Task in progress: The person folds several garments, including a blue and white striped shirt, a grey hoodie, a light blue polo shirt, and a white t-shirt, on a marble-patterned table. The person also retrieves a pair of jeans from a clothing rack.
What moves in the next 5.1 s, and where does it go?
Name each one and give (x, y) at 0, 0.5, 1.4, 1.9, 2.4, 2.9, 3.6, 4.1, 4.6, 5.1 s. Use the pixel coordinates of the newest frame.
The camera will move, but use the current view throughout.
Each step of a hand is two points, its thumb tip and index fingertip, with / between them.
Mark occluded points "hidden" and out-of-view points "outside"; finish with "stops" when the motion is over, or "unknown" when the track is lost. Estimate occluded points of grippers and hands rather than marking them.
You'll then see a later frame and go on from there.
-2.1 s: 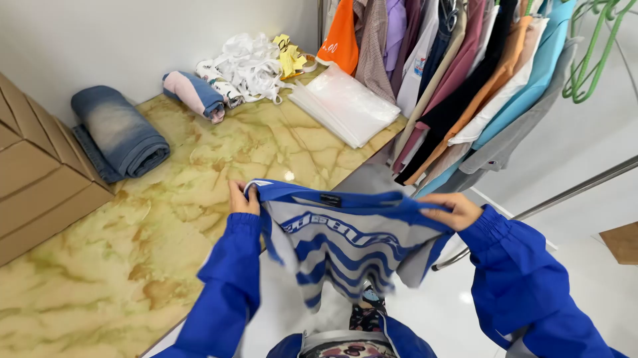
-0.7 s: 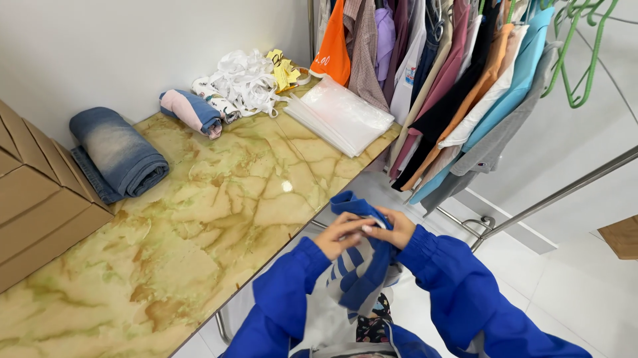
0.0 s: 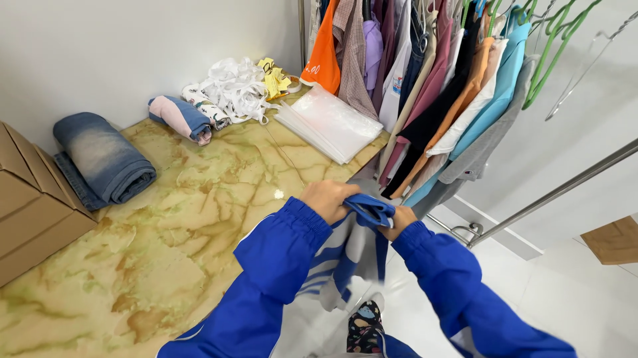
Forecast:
blue and white striped shirt: (351, 244) (353, 245) (277, 196) (252, 192) (257, 195) (269, 212) (272, 212) (268, 205) (270, 210) (266, 213)
left hand: (353, 201)/(361, 195) (306, 218)/(313, 205) (224, 190)/(223, 187) (193, 177)/(187, 174) (203, 182)/(194, 173) (211, 196)/(216, 193) (228, 206)/(221, 192) (226, 187)/(223, 188) (224, 195)/(216, 187) (223, 188)/(222, 185)
right hand: (376, 227)/(377, 213) (386, 228)/(382, 233) (310, 167)/(311, 166) (261, 146)/(262, 143) (256, 149)/(257, 145) (275, 163)/(269, 165) (260, 186)/(246, 172) (258, 173)/(250, 167) (264, 180)/(254, 169) (264, 186)/(253, 166)

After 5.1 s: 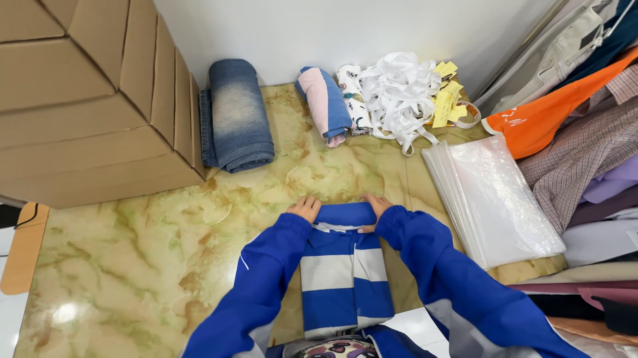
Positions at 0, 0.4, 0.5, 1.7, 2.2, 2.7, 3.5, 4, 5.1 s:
blue and white striped shirt: (344, 265) (344, 270) (344, 272) (339, 272) (341, 269) (341, 270) (330, 247) (342, 247) (336, 229)
left hand: (315, 208)/(316, 205) (332, 246)/(317, 219) (334, 245)/(319, 215) (323, 232)/(324, 223) (318, 236)/(319, 219) (325, 250)/(320, 216) (317, 240)/(300, 200) (316, 233)/(310, 203) (326, 236)/(335, 218)
right hand: (359, 232)/(359, 198) (367, 240)/(355, 214) (366, 239)/(354, 215) (354, 249)/(341, 214) (344, 243)/(338, 218) (349, 238)/(339, 217) (354, 234)/(343, 198) (360, 237)/(343, 197) (351, 251)/(343, 210)

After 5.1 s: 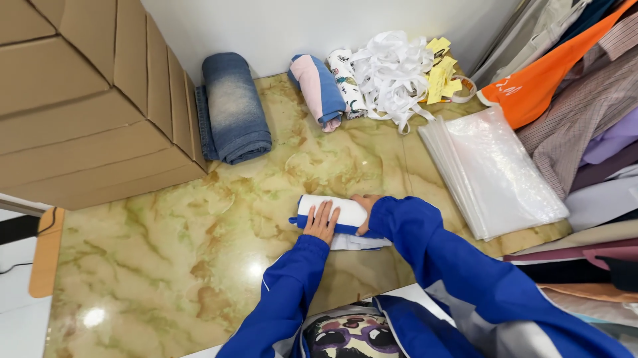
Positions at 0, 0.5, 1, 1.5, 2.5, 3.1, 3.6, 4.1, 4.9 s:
blue and white striped shirt: (341, 217) (329, 193) (333, 181) (352, 66) (345, 76) stops
left hand: (331, 224)/(339, 206) (336, 192)/(324, 207) (341, 178)/(340, 187) (332, 113)/(327, 122) (258, 138)/(270, 132) (334, 204)/(349, 200) (538, 245)/(551, 250) outside outside
right hand: (357, 237)/(347, 198) (347, 205)/(342, 189) (336, 215)/(360, 179) (344, 91)/(374, 80) (379, 107)/(390, 91) (510, 306)/(517, 295) outside outside outside

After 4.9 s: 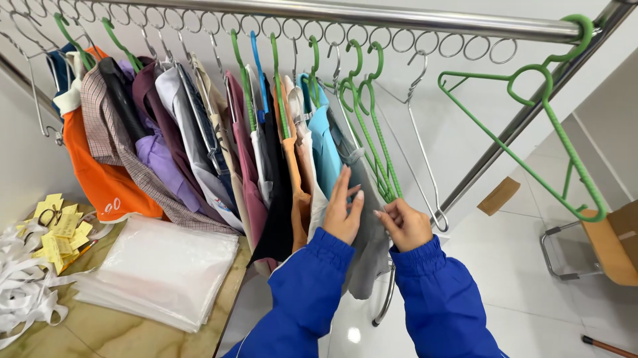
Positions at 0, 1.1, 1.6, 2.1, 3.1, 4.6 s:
grey t-shirt: (367, 224) (353, 282) (347, 314) outside outside outside
left hand: (359, 195)/(348, 167) (350, 231)/(343, 232) (316, 254)/(309, 245) outside/(229, 347) outside outside
right hand: (379, 214)/(387, 213) (372, 251)/(369, 244) (346, 284)/(339, 278) outside outside outside

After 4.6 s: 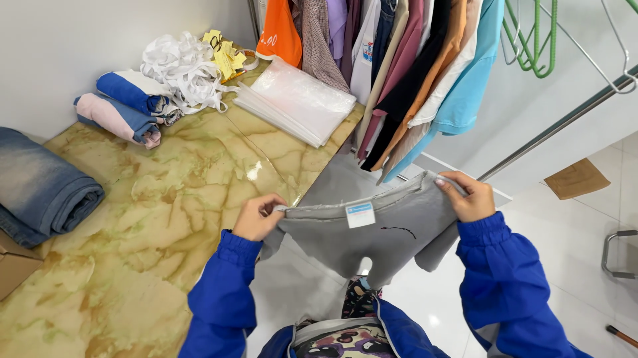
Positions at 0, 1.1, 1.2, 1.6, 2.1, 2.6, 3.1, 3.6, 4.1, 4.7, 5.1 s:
grey t-shirt: (364, 231) (349, 225) (347, 218) (348, 232) (348, 251) (359, 254) (353, 251) (352, 222) (361, 196) (329, 216) (309, 221)
left hand: (283, 212)/(288, 206) (280, 181)/(279, 185) (296, 184)/(298, 184) (352, 192)/(331, 190) (338, 196)/(343, 210) (360, 234)/(351, 224) (351, 230)/(344, 220) (305, 208)/(309, 201) (315, 187)/(313, 180) (275, 206)/(271, 198) (272, 222)/(271, 216)
right hand: (436, 178)/(436, 172) (421, 170)/(419, 176) (393, 169)/(391, 168) (351, 202)/(339, 209) (340, 219)/(333, 210) (361, 232)/(352, 221) (371, 229)/(359, 210) (396, 202)/(379, 189) (401, 182)/(393, 164) (366, 186)/(353, 177) (342, 180)/(339, 180)

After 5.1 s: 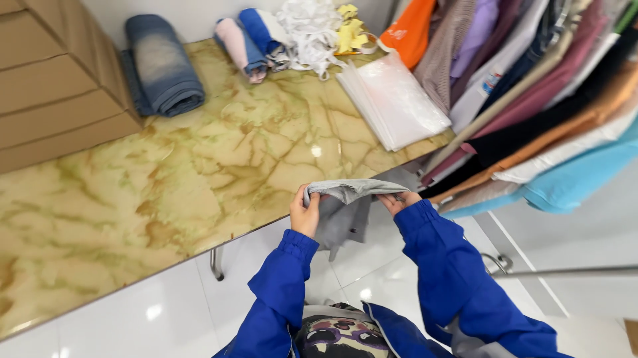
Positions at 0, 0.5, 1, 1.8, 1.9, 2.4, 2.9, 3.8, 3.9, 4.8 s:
grey t-shirt: (347, 209) (285, 189) (266, 164) (271, 182) (271, 181) (277, 186) (269, 176) (276, 183) (275, 183) (283, 190)
left hand: (316, 191)/(318, 186) (242, 171)/(240, 165) (209, 105)/(209, 99) (229, 154)/(225, 151) (232, 153)/(224, 135) (239, 145)/(239, 144) (242, 153)/(236, 149) (240, 150)/(240, 152) (241, 146)/(241, 151) (258, 167)/(255, 167)
right hand: (396, 190)/(393, 189) (320, 151)/(315, 140) (274, 92)/(274, 80) (284, 144)/(284, 135) (284, 144)/(273, 122) (289, 146)/(278, 134) (275, 137)/(275, 130) (282, 144)/(281, 140) (279, 138)/(281, 139) (289, 161)/(284, 147)

